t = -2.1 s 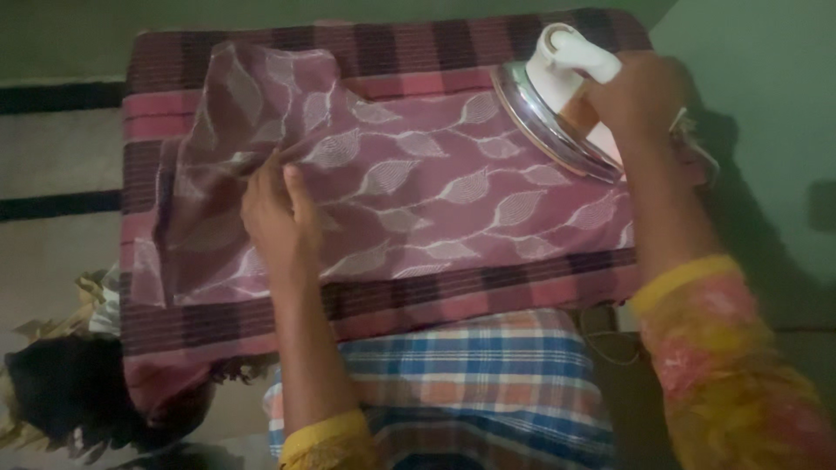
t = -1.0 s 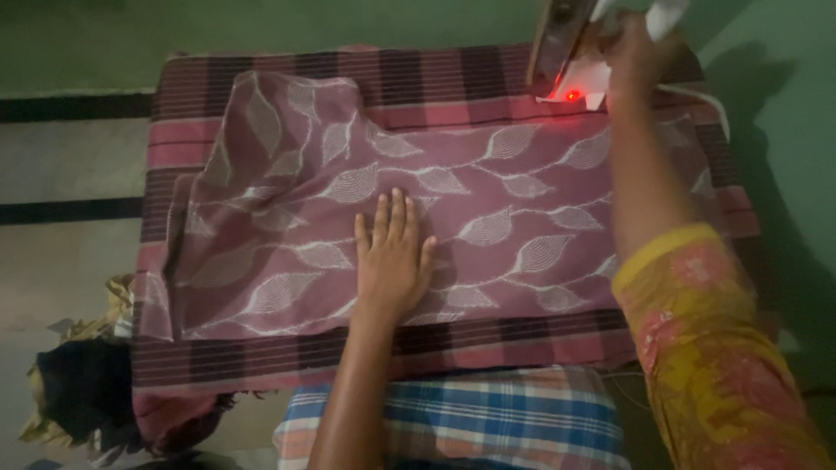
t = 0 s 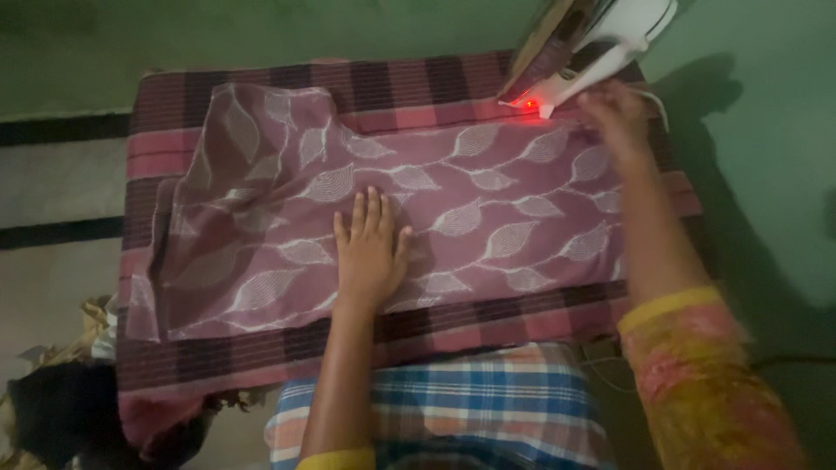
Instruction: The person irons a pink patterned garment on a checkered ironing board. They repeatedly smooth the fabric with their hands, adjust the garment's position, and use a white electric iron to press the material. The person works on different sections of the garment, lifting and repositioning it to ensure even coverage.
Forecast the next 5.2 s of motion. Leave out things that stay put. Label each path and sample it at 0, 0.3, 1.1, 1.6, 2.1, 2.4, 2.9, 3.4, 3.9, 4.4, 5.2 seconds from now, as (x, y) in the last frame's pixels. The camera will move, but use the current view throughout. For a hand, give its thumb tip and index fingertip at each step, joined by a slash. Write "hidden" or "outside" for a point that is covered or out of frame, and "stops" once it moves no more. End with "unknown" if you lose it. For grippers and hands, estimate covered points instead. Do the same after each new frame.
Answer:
pink leaf-patterned garment: (398, 215) (398, 215) (398, 215) (411, 216) (429, 204) (428, 228) (427, 235) (420, 262) (422, 202) (428, 214) (416, 210)
left hand: (405, 227)/(381, 193) (404, 229)/(381, 195) (243, 262)/(231, 237) (172, 290)/(100, 293) (165, 297)/(96, 286) (190, 321)/(114, 301) (190, 318)/(159, 300) outside (213, 131)/(150, 111) (168, 219)/(158, 230) (232, 234)/(192, 199)
right hand: (589, 94)/(595, 90) (653, 38)/(630, 54) (634, 217)/(668, 217) (636, 217)/(654, 220) (696, 186)/(701, 167) (679, 221)/(699, 205) (688, 246)/(704, 219) (808, 194)/(819, 159) (667, 137)/(681, 127) (663, 190)/(666, 183) (655, 267)/(651, 243)

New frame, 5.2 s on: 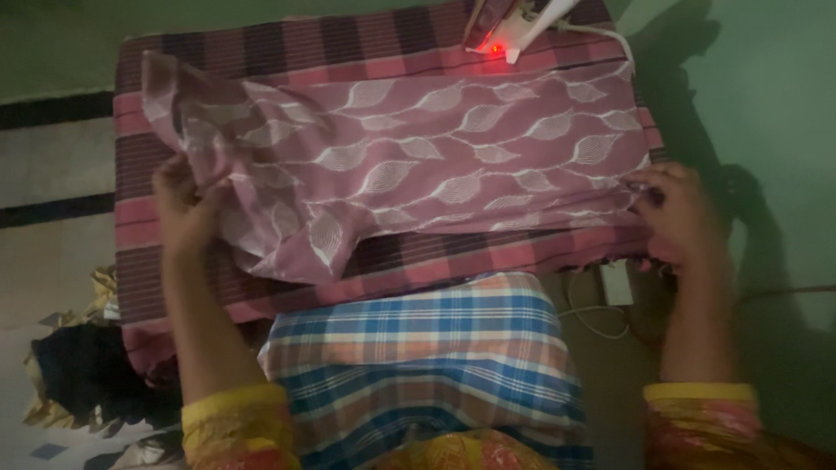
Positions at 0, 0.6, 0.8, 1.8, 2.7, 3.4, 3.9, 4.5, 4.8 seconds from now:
pink leaf-patterned garment: (398, 159) (402, 160) (412, 160) (407, 156) (398, 160) (401, 159) (405, 160) (403, 157) (398, 133)
left hand: (224, 187)/(184, 155) (224, 183)/(164, 162) (255, 235)/(234, 210) (175, 211)/(146, 168) (200, 247)/(194, 236) (227, 297)/(234, 267) (217, 116)/(104, 117) (200, 123)/(170, 116) (182, 102)/(131, 86)
right hand: (636, 202)/(632, 178) (629, 201)/(629, 186) (615, 224)/(615, 187) (611, 225)/(612, 190) (610, 219)/(606, 188) (615, 204)/(617, 191) (627, 128)/(632, 126) (617, 90)/(622, 86) (652, 53)/(688, 44)

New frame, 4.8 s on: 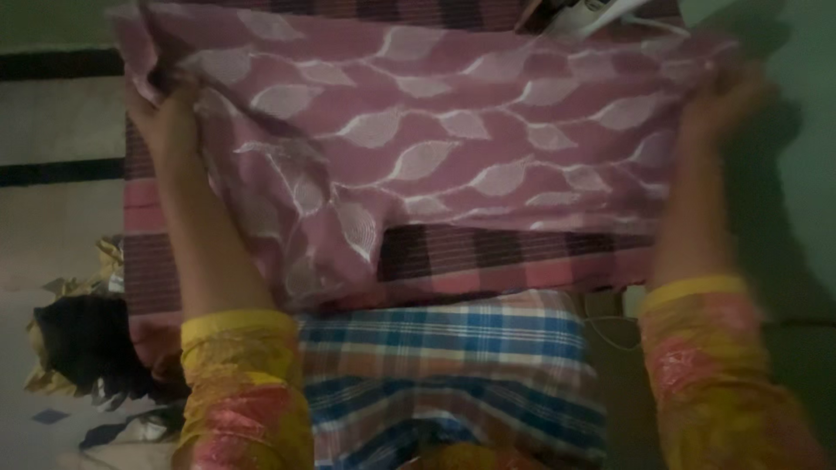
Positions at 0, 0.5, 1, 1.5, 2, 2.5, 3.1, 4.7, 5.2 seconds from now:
white electric iron: (577, 16) (577, 16) (577, 16) (577, 16) (577, 16) (577, 16) (577, 16) hidden (506, 137)
pink leaf-patterned garment: (425, 131) (436, 137) (438, 147) (438, 151) (435, 151) (427, 153) (427, 154) (407, 148) (407, 148)
left hand: (191, 81)/(137, 58) (362, 136)/(312, 90) (314, 181)/(291, 138) (313, 189)/(275, 135) (408, 214)/(405, 194) (424, 205)/(426, 196) (385, 221)/(395, 214) (301, 167)/(280, 124) (294, 172)/(279, 130)
right hand: (712, 61)/(753, 54) (580, 136)/(618, 111) (590, 174)/(621, 134) (568, 176)/(600, 143) (615, 223)/(612, 195) (672, 221)/(673, 189) (692, 228)/(698, 217) unknown

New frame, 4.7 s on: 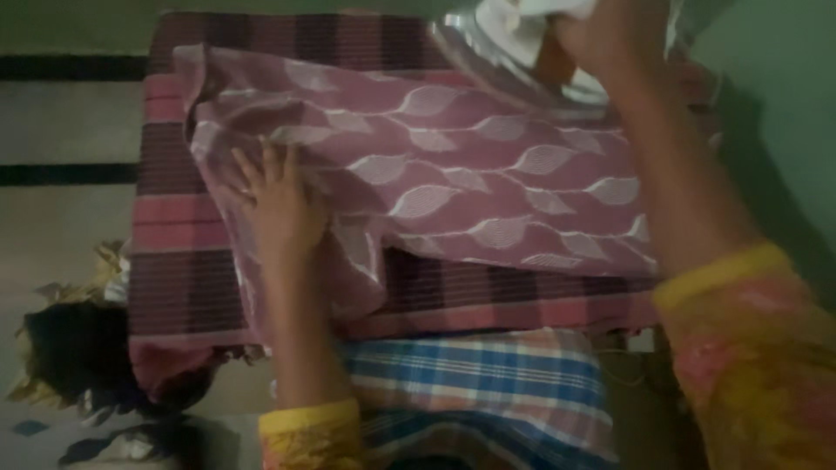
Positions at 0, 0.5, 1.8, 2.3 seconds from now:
white electric iron: hidden (524, 178) (486, 168) (460, 140)
left hand: (309, 190)/(291, 146) (303, 194)/(290, 151) (286, 187)/(283, 141) (334, 215)/(285, 121)

